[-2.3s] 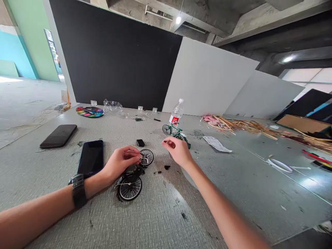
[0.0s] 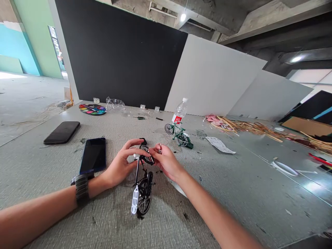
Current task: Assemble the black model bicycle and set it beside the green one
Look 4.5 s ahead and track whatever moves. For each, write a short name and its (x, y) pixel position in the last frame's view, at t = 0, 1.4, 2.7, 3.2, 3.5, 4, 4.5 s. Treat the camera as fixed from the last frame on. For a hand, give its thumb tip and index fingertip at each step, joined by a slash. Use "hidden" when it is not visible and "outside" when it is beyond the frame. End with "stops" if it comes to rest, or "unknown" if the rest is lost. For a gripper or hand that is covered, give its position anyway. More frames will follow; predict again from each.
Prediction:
black model bicycle: (143, 180) (153, 186) (155, 184) (155, 185) (155, 185) (153, 178) (152, 173)
left hand: (143, 159)/(149, 157) (146, 165)/(149, 166) (146, 166)/(145, 168) (147, 165)/(147, 168) (145, 166)/(145, 169) (144, 162)/(148, 162) (141, 161)/(146, 163)
right hand: (148, 148)/(157, 150) (149, 151)/(146, 149) (152, 147)/(150, 145) (148, 149)/(146, 148) (148, 149)/(147, 148) (152, 152)/(143, 150) (143, 160)/(138, 155)

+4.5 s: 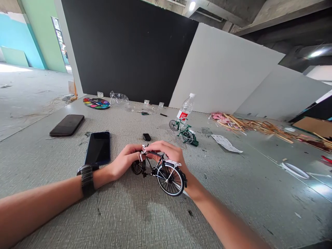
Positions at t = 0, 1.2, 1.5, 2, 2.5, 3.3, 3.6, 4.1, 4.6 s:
left hand: (146, 157)/(151, 158) (152, 154)/(153, 162) (152, 153)/(152, 162) (151, 154)/(151, 163) (151, 153)/(152, 161) (152, 155)/(150, 162) (151, 156)/(150, 163) (149, 148)/(148, 159) (150, 151)/(153, 156)
right hand: (149, 156)/(144, 151) (155, 147)/(151, 143) (155, 147)/(150, 145) (156, 148)/(149, 146) (160, 148)/(150, 144) (157, 150)/(150, 146) (159, 151)/(148, 146) (156, 148)/(148, 144) (160, 150)/(149, 146)

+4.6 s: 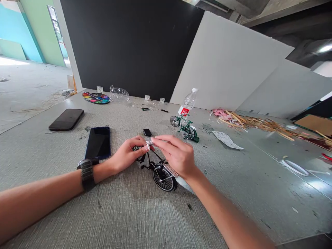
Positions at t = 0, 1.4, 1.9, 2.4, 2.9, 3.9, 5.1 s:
left hand: (151, 147)/(154, 151) (151, 149)/(151, 154) (151, 149)/(152, 154) (152, 150)/(153, 155) (152, 149)/(150, 157) (151, 149)/(149, 157) (149, 144)/(149, 154)

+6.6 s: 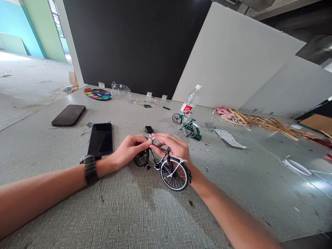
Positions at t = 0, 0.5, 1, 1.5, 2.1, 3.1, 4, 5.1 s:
black model bicycle: (161, 163) (159, 151) (153, 138) (147, 136) (144, 135) (145, 135) (146, 136) (147, 139)
thin black rod tool: hidden hidden hidden (170, 144) hidden (153, 140) (171, 137) (171, 133)
left hand: (152, 142)/(155, 151) (151, 142)/(152, 140) (145, 131)/(144, 135) (144, 128)/(146, 129) (141, 126)/(143, 128) (140, 126)/(144, 129) (141, 127)/(144, 130) (143, 128)/(146, 134)
right hand: (154, 147)/(151, 136) (168, 134)/(162, 136) (174, 131)/(166, 134) (172, 131)/(168, 130) (163, 137)/(157, 137) (155, 143)/(152, 143) (172, 131)/(169, 132) (175, 130)/(171, 131)

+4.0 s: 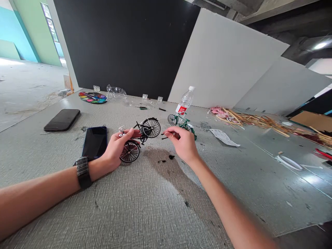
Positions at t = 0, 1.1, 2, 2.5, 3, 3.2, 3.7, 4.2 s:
thin black rod tool: (165, 138) (165, 134) (161, 132) stops
left hand: (135, 129)/(138, 132) (137, 130)/(140, 136) (138, 130)/(141, 138) stops

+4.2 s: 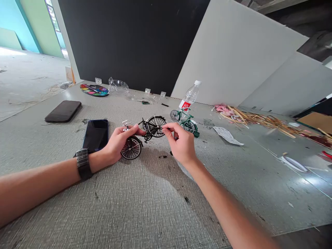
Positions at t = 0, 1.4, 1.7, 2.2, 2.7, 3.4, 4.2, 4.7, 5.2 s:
thin black rod tool: (162, 129) (168, 126) (167, 127) (168, 128) (167, 129) (167, 128) (171, 127) (169, 129) (167, 129)
right hand: (164, 129)/(163, 130) (168, 127)/(168, 127) (167, 128)/(167, 128) (168, 128)/(168, 128) (168, 128)/(168, 129) (169, 128)/(168, 129) stops

